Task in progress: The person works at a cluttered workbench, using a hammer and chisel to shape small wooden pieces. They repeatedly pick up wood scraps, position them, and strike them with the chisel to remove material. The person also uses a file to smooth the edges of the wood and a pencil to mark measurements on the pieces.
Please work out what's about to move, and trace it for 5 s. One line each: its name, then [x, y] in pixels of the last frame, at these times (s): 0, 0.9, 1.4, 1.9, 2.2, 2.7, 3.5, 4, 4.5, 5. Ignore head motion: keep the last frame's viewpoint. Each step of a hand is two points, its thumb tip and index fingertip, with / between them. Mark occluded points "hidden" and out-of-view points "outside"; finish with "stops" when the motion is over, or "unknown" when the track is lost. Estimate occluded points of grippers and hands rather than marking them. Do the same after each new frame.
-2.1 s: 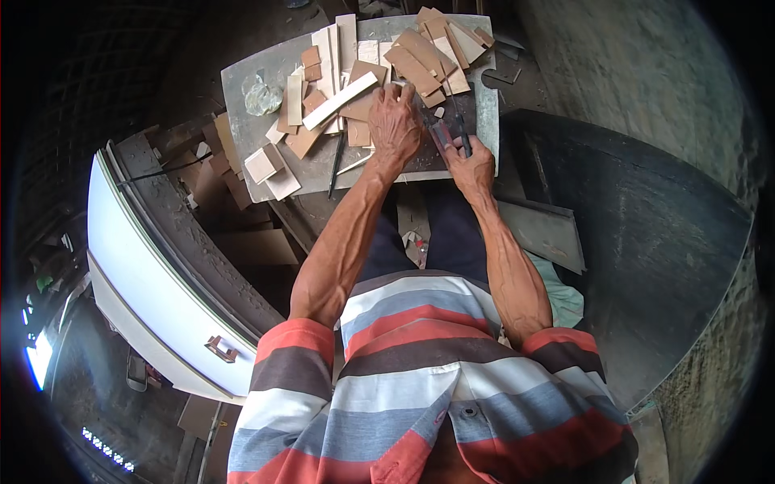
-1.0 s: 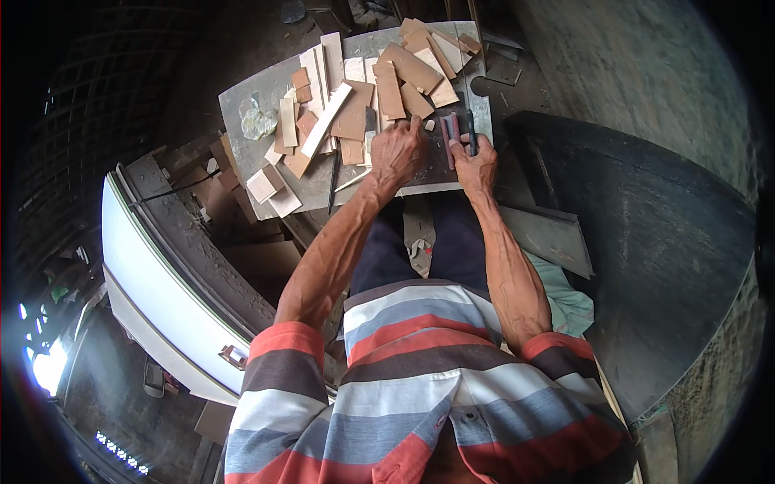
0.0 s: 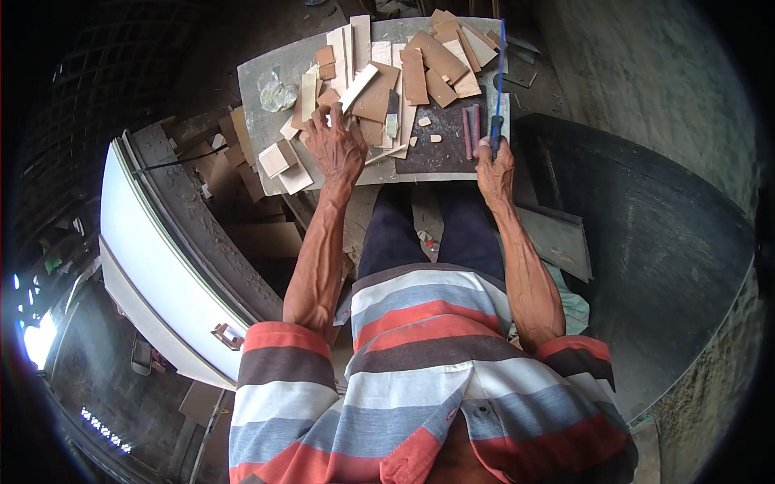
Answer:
blue hand saw with dark handle: [499, 97] [444, 103] [466, 120] [430, 107] [430, 105] [405, 101] [422, 98] [405, 136] [396, 154] [443, 139]
long pale wood strip: [350, 97] [349, 101] [358, 91] [330, 97] [333, 147] [339, 164] [336, 166] [351, 158] [355, 133] [376, 135]
left hand: [351, 124]/[340, 105] [346, 121]/[338, 103] [358, 111]/[351, 91] [330, 117]/[322, 98] [334, 167]/[326, 152] [343, 179]/[338, 172] [340, 177]/[334, 173] [357, 171]/[354, 152] [366, 128]/[366, 147] [382, 132]/[379, 153]
right hand: [482, 143]/[483, 145] [435, 132]/[445, 124] [450, 156]/[456, 155] [418, 147]/[422, 146] [418, 142]/[425, 144] [397, 133]/[413, 133] [409, 128]/[423, 130] [420, 190]/[422, 189] [433, 220]/[435, 191] [467, 224]/[474, 201]

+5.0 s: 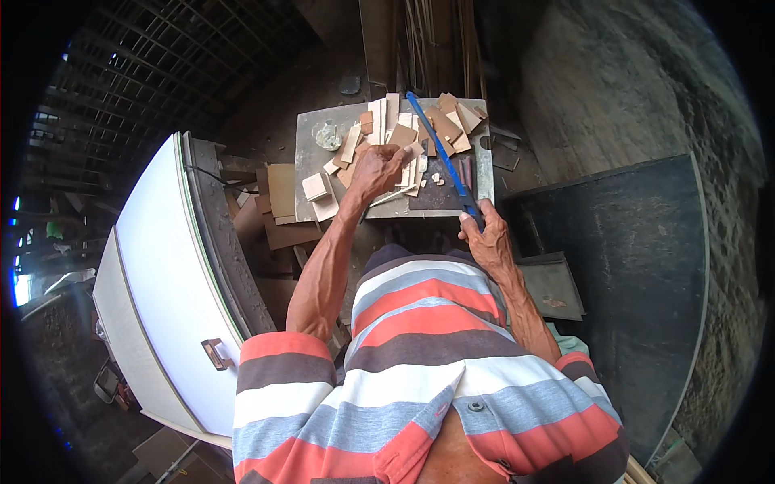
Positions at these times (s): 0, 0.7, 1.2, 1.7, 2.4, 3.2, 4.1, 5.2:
blue hand saw with dark handle: [446, 157] [444, 175] [450, 179] [416, 148] [409, 130] [383, 128] [398, 119] [393, 127]
long pale wood strip: [403, 154] [416, 156] [415, 152] [393, 142] [393, 132] [369, 133] [381, 112] [364, 119]
left hand: [408, 150]/[402, 171] [424, 150]/[411, 173] [419, 149]/[410, 164] [404, 138]/[393, 145] [404, 130]/[392, 140] [375, 129]/[365, 135] [381, 111]/[369, 123] [371, 117]/[365, 119]
right hand: [465, 218]/[468, 206] [472, 234]/[473, 202] [472, 234]/[471, 205] [451, 209]/[449, 183] [442, 183]/[442, 166] [416, 183]/[418, 152] [427, 176]/[432, 158] [423, 179]/[427, 171]

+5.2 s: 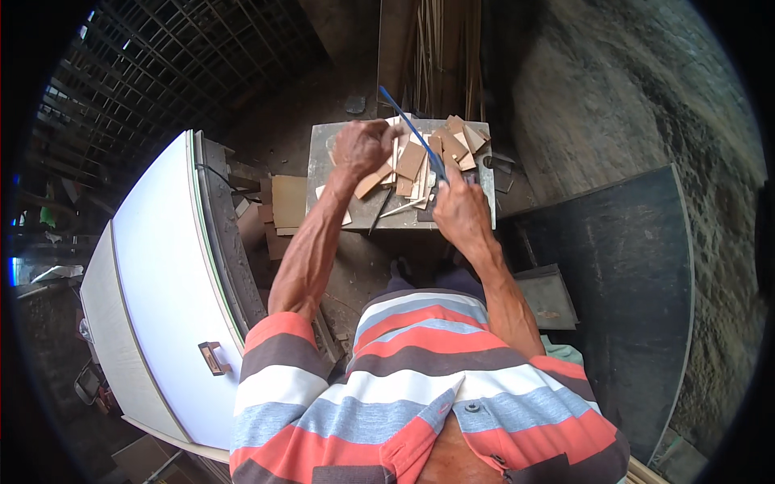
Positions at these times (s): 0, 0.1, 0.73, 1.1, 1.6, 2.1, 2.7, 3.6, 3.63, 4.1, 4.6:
blue hand saw with dark handle: [420, 139] [413, 141] [417, 157] [413, 129] [403, 126] [418, 128] [426, 151] [424, 151] [426, 159] [432, 167] [435, 166]
long pale wood strip: [391, 131] [385, 130] [391, 140] [397, 135] [389, 132] [404, 136] [404, 135] [407, 141] [406, 141] [409, 147] [415, 150]
left hand: [398, 130]/[391, 131] [390, 129]/[383, 132] [399, 136]/[388, 144] [405, 134]/[392, 140] [393, 129]/[384, 134] [411, 133]/[400, 137] [409, 132]/[397, 136] [413, 139]/[400, 146] [414, 141]/[401, 147] [416, 146]/[404, 150] [416, 148]/[406, 153]
right hand: [444, 187]/[447, 180] [440, 188]/[442, 181] [437, 194]/[438, 183] [428, 175]/[433, 161] [420, 172]/[424, 160] [434, 173]/[435, 164] [446, 202]/[449, 192] [442, 199]/[446, 190] [443, 200]/[447, 192] [446, 208]/[449, 196] [448, 210]/[451, 201]

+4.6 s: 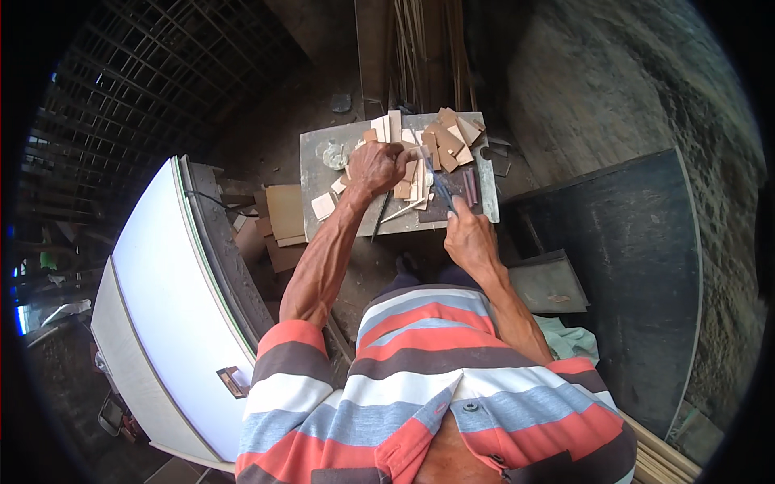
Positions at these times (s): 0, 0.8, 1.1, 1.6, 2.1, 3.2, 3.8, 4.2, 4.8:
blue hand saw with dark handle: [432, 171] [434, 176] [427, 152] [433, 153] [437, 162] [436, 173] [434, 168] [438, 161] [436, 181]
left hand: [411, 152]/[401, 158] [411, 147]/[399, 152] [412, 148]/[403, 152] [417, 139]/[408, 141] [420, 144]/[412, 146] [417, 153]/[403, 158] [420, 152]/[406, 159] [422, 156]/[410, 159] [415, 160]/[402, 166]
right hand: [451, 216]/[454, 206] [450, 214]/[453, 205] [443, 199]/[446, 188] [449, 193]/[451, 186] [454, 199]/[457, 183] [456, 215]/[458, 203] [452, 199]/[456, 194] [452, 197]/[456, 188] [455, 219]/[457, 209]

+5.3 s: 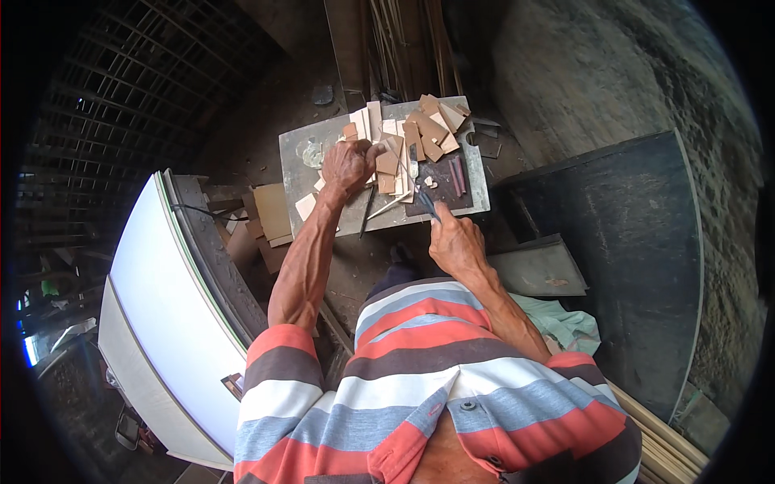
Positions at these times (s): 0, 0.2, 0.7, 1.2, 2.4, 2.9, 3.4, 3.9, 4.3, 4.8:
blue hand saw with dark handle: [414, 181] [414, 177] [418, 176] [421, 182] [426, 160] [427, 167] [424, 176] [424, 173] [424, 161] [424, 172]
long pale wood strip: [377, 150] [380, 146] [388, 151] [385, 154] [406, 149] [392, 148] [387, 148] [393, 150] [404, 150] [399, 154]
left hand: [382, 148]/[370, 154] [384, 143]/[374, 151] [394, 148]/[384, 156] [390, 151]/[381, 159] [407, 149]/[395, 156] [399, 144]/[387, 153] [395, 150]/[382, 155] [397, 148]/[385, 155] [408, 149]/[396, 156] [402, 154]/[389, 160]
right hand: [434, 224]/[437, 211] [435, 213]/[440, 203] [439, 216]/[442, 201] [441, 216]/[444, 203] [440, 192]/[442, 179] [446, 207]/[449, 192] [448, 218]/[451, 208] [448, 211]/[450, 201] [439, 192]/[442, 183] [442, 202]/[444, 193]

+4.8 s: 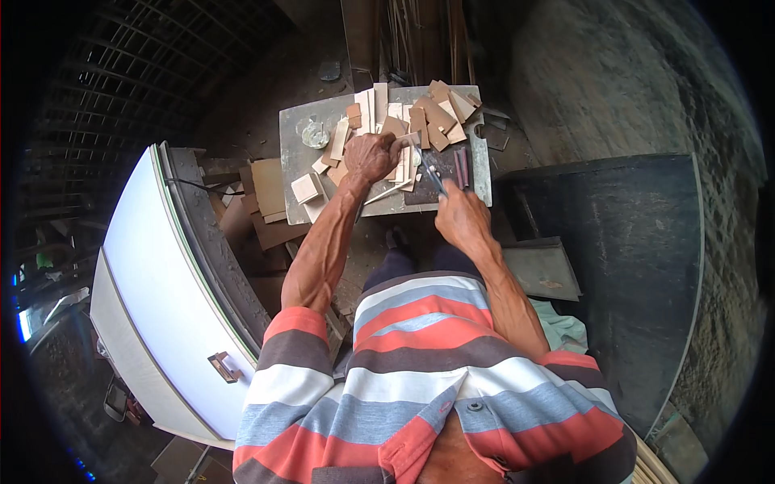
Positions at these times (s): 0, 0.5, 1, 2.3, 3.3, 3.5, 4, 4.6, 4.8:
blue hand saw with dark handle: [426, 163] [423, 166] [422, 150] [423, 149] [442, 113] [442, 114] [432, 112] stops
long pale wood strip: [402, 142] [397, 140] [406, 141] [385, 134] [374, 140] stops
tiny pale wood offcut: hidden hidden hidden hidden hidden hidden [404, 199] [388, 211] [390, 213]
left hand: [405, 141]/[391, 147] [402, 140]/[389, 146] [409, 140]/[395, 145] [394, 132]/[379, 138] [435, 165]/[434, 152] [445, 170]/[445, 160] [404, 197]/[410, 202] [387, 213]/[392, 209] [388, 215]/[394, 214]
right hand: [442, 196]/[446, 187] [439, 200]/[442, 190] [435, 184]/[438, 177] [436, 186]/[441, 181] [461, 146]/[466, 133] [459, 148]/[464, 132] [445, 150]/[453, 133] [419, 152]/[432, 154] [425, 152]/[436, 156]

